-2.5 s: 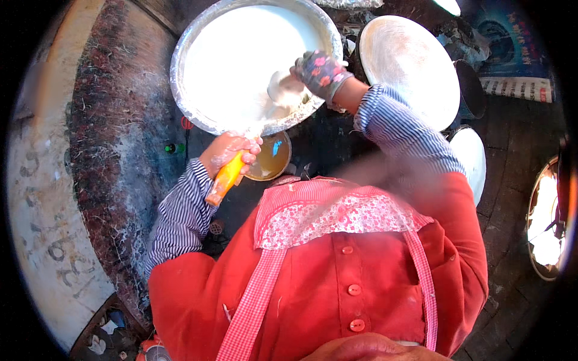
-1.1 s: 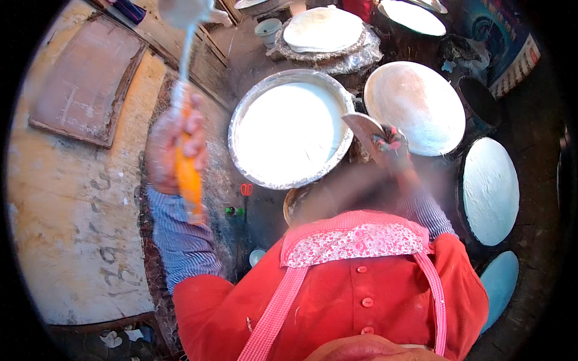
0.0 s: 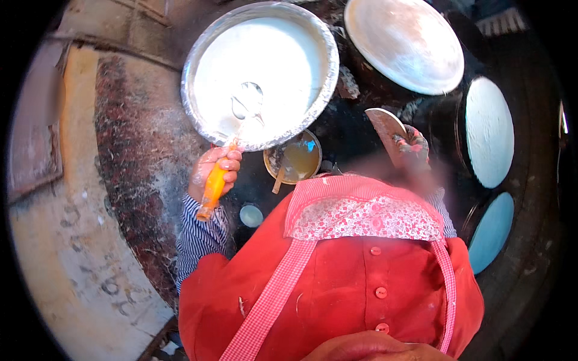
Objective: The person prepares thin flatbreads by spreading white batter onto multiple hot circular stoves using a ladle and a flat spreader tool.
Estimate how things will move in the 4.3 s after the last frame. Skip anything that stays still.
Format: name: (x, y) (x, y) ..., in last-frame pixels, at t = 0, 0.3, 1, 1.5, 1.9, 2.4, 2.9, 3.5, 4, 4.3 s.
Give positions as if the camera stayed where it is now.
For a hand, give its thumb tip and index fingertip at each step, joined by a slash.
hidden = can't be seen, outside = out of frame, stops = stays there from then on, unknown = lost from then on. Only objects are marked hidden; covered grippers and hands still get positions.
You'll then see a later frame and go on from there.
metal ladle with orange handle: (230, 146) (204, 97) (463, 310) (454, 321) (468, 298) (456, 286) (476, 273) (473, 272) (486, 268) (477, 261)
flat half-moon spreader: (388, 134) (405, 156) (402, 305) (382, 338) (406, 321) (407, 308) (421, 306) (420, 305) (432, 301) (437, 294)
left hand: (224, 147)/(239, 148) (204, 111)/(218, 106) (448, 327)/(449, 308) (447, 321)/(449, 316) (476, 282)/(477, 291) (467, 267)/(465, 282) (477, 255)/(482, 265) (470, 258)/(477, 265) (482, 250)/(489, 260) (469, 244)/(479, 251)
right hand: (396, 137)/(399, 128) (410, 163)/(415, 153) (397, 312)/(404, 308) (372, 341)/(380, 348) (400, 323)/(401, 326) (405, 312)/(403, 313) (420, 310)/(417, 311) (421, 311)/(415, 310) (434, 306)/(429, 308) (443, 297)/(437, 300)

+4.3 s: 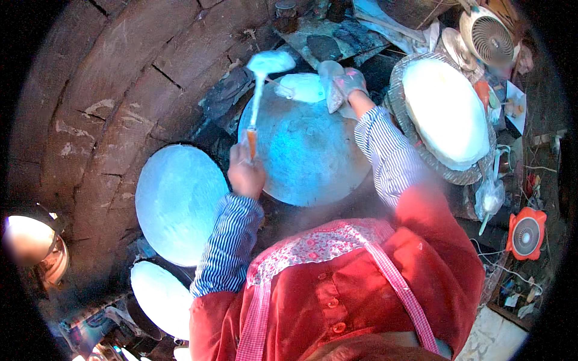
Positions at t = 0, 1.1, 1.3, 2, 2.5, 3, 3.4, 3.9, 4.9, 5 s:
metal ladle with orange handle: (254, 116) (161, 241) (166, 246) (174, 263) (204, 289) (229, 306) (239, 313) (249, 311) (249, 304) (247, 305)
flat half-moon spreader: (331, 86) (280, 72) (258, 122) (258, 148) (240, 145) (295, 168) (285, 186) (289, 181) (320, 186) (317, 191)
left hand: (253, 156)/(244, 133) (191, 253)/(181, 243) (193, 256)/(183, 246) (203, 270)/(193, 260) (235, 291)/(223, 285) (256, 304)/(243, 298) (263, 308)/(250, 302) (273, 306)/(261, 301) stops
right hand: (328, 76)/(336, 76) (280, 83)/(283, 69) (268, 119)/(269, 110) (275, 142)/(271, 135) (256, 140)/(250, 135) (310, 146)/(292, 148) (292, 167)/(279, 171) (303, 160)/(286, 169) (335, 188)/(330, 173) (328, 196)/(327, 182)

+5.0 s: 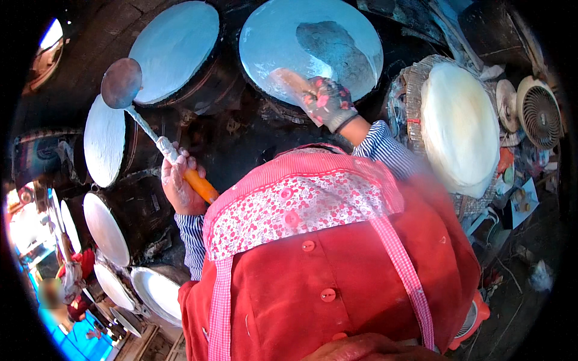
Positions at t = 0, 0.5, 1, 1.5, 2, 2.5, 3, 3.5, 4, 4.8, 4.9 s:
metal ladle with orange handle: (157, 140) (160, 149) (175, 150) (170, 151) (164, 158) (151, 105) (163, 92) (159, 101) (151, 127) (147, 150) (147, 149)
flat half-moon spreader: (296, 88) (319, 84) (338, 84) (342, 56) (317, 24) (372, 52) (358, 45) (329, 35) (317, 11) (303, 57) (313, 53)
left hand: (179, 156)/(176, 144) (180, 165)/(177, 154) (196, 165)/(191, 154) (195, 167)/(189, 158) (186, 176)/(180, 163) (166, 123)/(167, 115) (172, 110)/(175, 102) (170, 118)/(173, 110) (168, 142)/(167, 134) (166, 166)/(164, 155) (167, 166)/(165, 154)
right hand: (303, 98)/(311, 89) (333, 81)/(343, 72) (348, 85)/(353, 74) (353, 59)/(352, 47) (331, 14)/outside (368, 60)/(378, 53) (356, 43)/(367, 41) (337, 40)/(336, 31) (323, 15)/(322, 9) (327, 45)/(310, 44) (336, 41)/(321, 42)

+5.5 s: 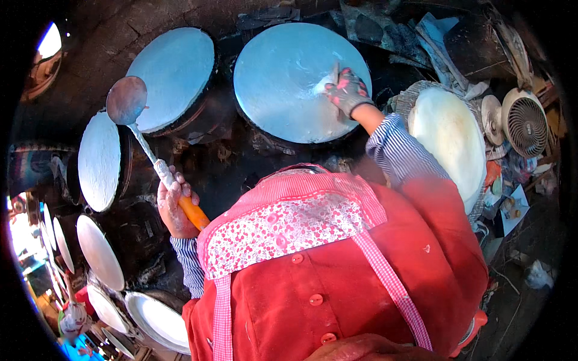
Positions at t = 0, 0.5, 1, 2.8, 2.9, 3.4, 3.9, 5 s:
metal ladle with orange handle: (156, 162) (172, 136) (262, 113) (158, 317) (164, 317) (183, 314) (175, 316) (160, 332)
flat half-moon spreader: (333, 83) (316, 60) (343, 109) (277, 40) (241, 68) (124, 259) (145, 299) (113, 323)
left hand: (173, 183)/(172, 169) (185, 159)/(184, 147) (260, 136)/(261, 128) (162, 320)/(159, 312) (165, 318)/(165, 313) (184, 313)/(188, 313) (174, 319)/(176, 311) (157, 336)/(156, 329)
right hand: (327, 87)/(342, 75) (332, 66)/(330, 61) (348, 104)/(351, 106) (295, 44)/(293, 28) (255, 66)/(249, 50) (122, 249)/(116, 254) (149, 301)/(148, 299) (106, 320)/(103, 317)

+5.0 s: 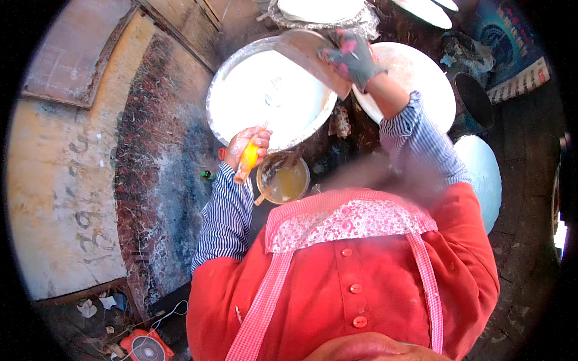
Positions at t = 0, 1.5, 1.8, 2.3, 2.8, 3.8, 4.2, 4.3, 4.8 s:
metal ladle with orange handle: (260, 133) (289, 93) (385, 82) (405, 83) (408, 64) (407, 76) (397, 62) (396, 66) (386, 43)
flat half-moon spreader: (312, 60) (401, 145) (417, 154) (430, 147) (438, 134) (445, 110) (446, 105) (439, 98) (436, 86)
left hand: (256, 123)/(267, 127) (280, 94)/(295, 102) (374, 86)/(381, 94) (388, 85)/(398, 78) (387, 65)/(400, 57) (385, 78)/(390, 70) (374, 70)/(379, 59) (376, 74)/(384, 61) (366, 60)/(372, 40)
right hand: (326, 52)/(328, 43) (409, 149)/(407, 138) (423, 157)/(424, 150) (434, 152)/(436, 149) (441, 135)/(443, 139) (448, 110)/(452, 115) (447, 99)/(450, 105) (442, 95)/(447, 103) (438, 81)/(443, 87)

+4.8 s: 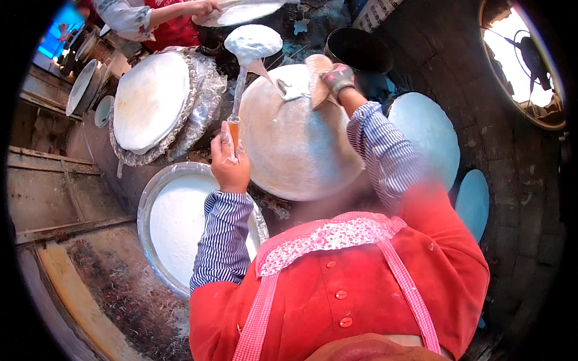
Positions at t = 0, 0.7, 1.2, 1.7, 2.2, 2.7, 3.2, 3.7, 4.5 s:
metal ladle with orange handle: (237, 106) (223, 135) (197, 232) (206, 242) (219, 247) (230, 252) (240, 257) (246, 259) (253, 260)
flat half-moon spreader: (319, 79) (298, 84) (266, 99) (258, 105) (249, 127) (241, 102) (287, 174) (242, 160) (269, 176)
left hand: (236, 147)/(221, 124) (225, 180)/(212, 164) (219, 246)/(205, 235) (228, 249)/(220, 242) (236, 249)/(228, 243) (247, 253)/(240, 248) (256, 257)/(250, 252) (263, 258)/(254, 252) (267, 258)/(261, 252)
right hand: (317, 73)/(326, 72) (303, 73)/(309, 68) (274, 95)/(276, 92) (271, 100)/(274, 99) (264, 123)/(258, 116) (257, 99)/(253, 95) (306, 155)/(292, 157) (258, 147)/(249, 146) (281, 157)/(271, 160)

